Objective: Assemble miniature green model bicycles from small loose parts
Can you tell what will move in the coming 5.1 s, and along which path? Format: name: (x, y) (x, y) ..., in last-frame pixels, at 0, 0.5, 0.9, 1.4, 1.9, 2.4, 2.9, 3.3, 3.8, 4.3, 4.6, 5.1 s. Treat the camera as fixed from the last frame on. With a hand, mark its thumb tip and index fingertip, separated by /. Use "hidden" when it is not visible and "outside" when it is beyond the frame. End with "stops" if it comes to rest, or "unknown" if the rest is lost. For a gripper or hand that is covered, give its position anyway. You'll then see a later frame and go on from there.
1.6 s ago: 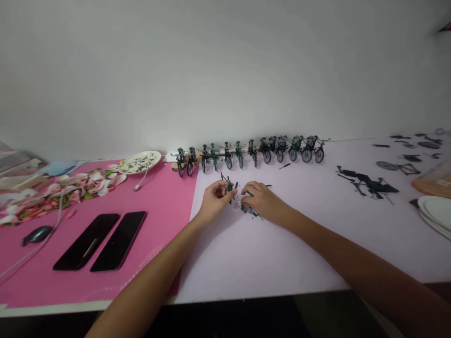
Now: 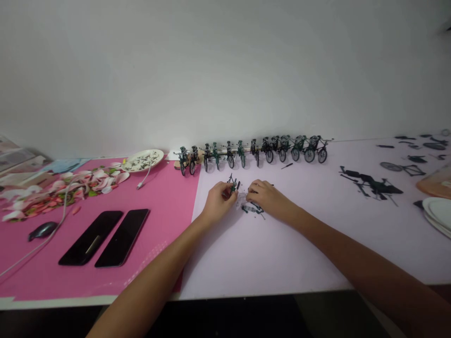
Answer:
left hand: (237, 192)/(237, 187) (235, 191)/(238, 187) (234, 192)/(239, 186) (239, 195)/(241, 191) (241, 196)/(245, 192) (242, 197)/(244, 192) (244, 197)/(245, 192) (245, 197)/(245, 192) (247, 196)/(242, 199) (248, 197)/(245, 197) stops
right hand: (250, 199)/(248, 202) (249, 198)/(247, 202) (256, 193)/(251, 199) (252, 189)/(249, 192) (248, 192)/(246, 195) (248, 190)/(248, 195) stops

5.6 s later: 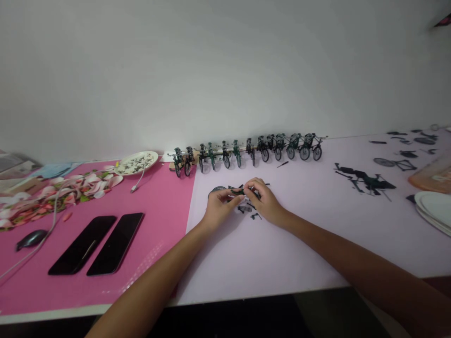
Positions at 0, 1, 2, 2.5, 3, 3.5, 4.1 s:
green model bicycle frame with wheel: (232, 191) (232, 190) (230, 188) (227, 188) (223, 186) stops
small black screwdriver: (254, 192) (253, 192) hidden hidden (236, 189) (245, 192) (249, 184)
left hand: (245, 196)/(243, 195) (241, 196)/(243, 191) (238, 193)/(238, 188) (235, 191)/(235, 187) (231, 188)/(230, 184) stops
right hand: (245, 189)/(245, 193) (244, 192)/(243, 193) (265, 184)/(261, 183) (272, 179)/(271, 183) (245, 193)/(237, 184) (245, 193)/(239, 193) (249, 184)/(245, 187)

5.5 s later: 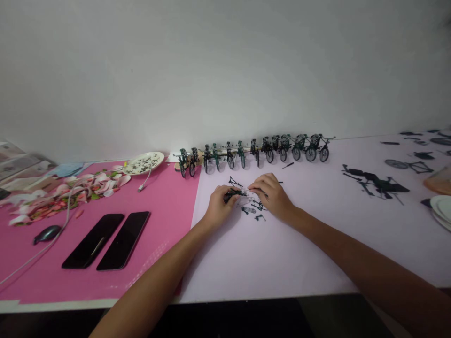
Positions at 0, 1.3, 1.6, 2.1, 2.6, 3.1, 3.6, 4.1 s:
small black screwdriver: (251, 190) (250, 191) (250, 194) (253, 193) (253, 193) (254, 195) (251, 193) (262, 194)
right hand: (251, 189)/(248, 191) (249, 191)/(248, 193) (249, 192)/(256, 198) (248, 193)/(255, 197) (250, 195)/(249, 196) (247, 195)/(255, 200) stops

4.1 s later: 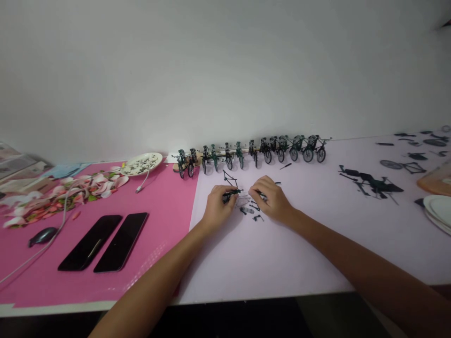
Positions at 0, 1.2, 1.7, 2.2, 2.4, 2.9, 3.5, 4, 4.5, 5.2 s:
left hand: (235, 195)/(237, 190) (129, 213)/(119, 207) unknown

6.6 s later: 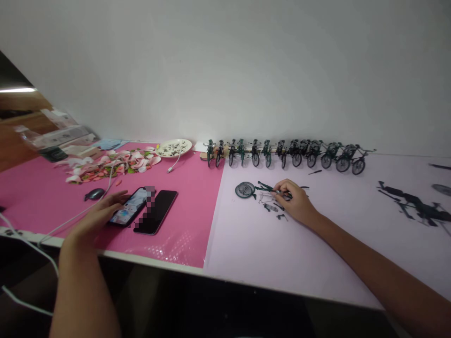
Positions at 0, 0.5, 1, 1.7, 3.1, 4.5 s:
green model bicycle frame with wheel: (254, 189) (254, 189) (254, 189) (262, 187) (261, 179) (258, 177)
left hand: (128, 204)/(131, 194) (127, 202)/(130, 194) (147, 183)/(149, 177) (269, 199)/(268, 189) (267, 185)/(269, 180) (264, 187)/(270, 184)
right hand: (274, 192)/(284, 196) (273, 193)/(286, 197) (273, 193)/(286, 197) (275, 193)/(284, 196) (283, 187)/(285, 187) (280, 188)/(278, 204)

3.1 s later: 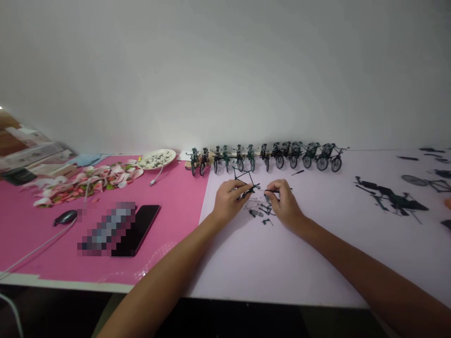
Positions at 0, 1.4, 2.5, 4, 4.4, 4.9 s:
green model bicycle frame with wheel: (244, 186) (240, 184) (234, 185) (223, 196) (216, 192) (216, 192)
left hand: (251, 192)/(252, 186) (248, 194)/(253, 190) (242, 180)/(239, 178) (217, 183)/(214, 182) (250, 187)/(249, 193) (251, 186)/(250, 193)
right hand: (266, 192)/(268, 192) (262, 193)/(263, 210) (272, 188)/(271, 187) (260, 199)/(267, 172) (258, 203)/(269, 181) (259, 197)/(254, 196)

